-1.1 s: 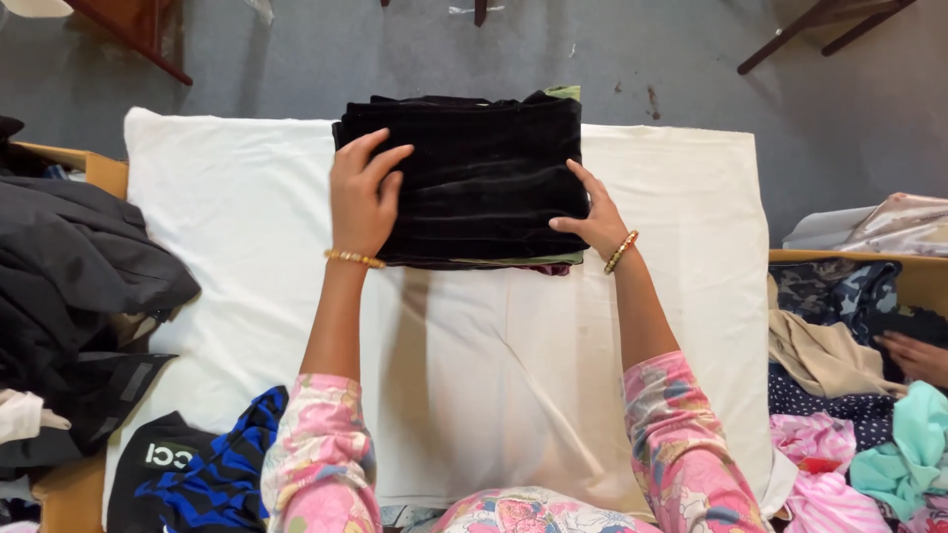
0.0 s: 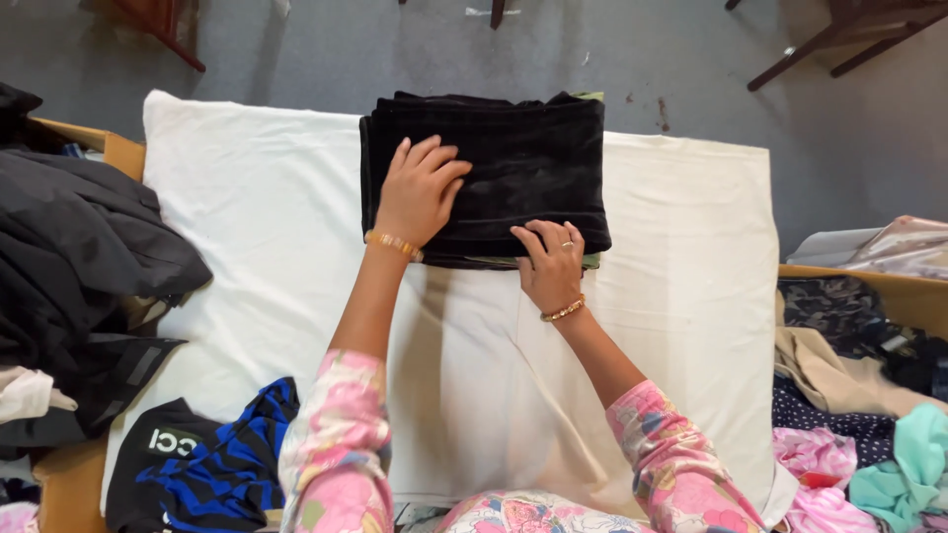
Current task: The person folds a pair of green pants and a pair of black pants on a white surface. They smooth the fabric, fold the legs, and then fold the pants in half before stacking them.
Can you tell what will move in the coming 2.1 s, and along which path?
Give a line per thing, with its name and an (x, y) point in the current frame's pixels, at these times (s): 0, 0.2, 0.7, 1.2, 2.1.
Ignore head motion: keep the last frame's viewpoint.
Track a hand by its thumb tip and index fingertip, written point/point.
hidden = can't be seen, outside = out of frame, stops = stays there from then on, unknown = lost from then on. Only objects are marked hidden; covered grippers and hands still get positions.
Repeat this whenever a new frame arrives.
left hand: (455, 178)/(462, 163) (470, 173)/(472, 135) (473, 177)/(469, 128) (473, 174)/(461, 124) (465, 178)/(455, 122)
right hand: (519, 256)/(515, 230) (549, 250)/(560, 223) (587, 237)/(575, 223) (525, 150)/(551, 103) (564, 232)/(588, 199)

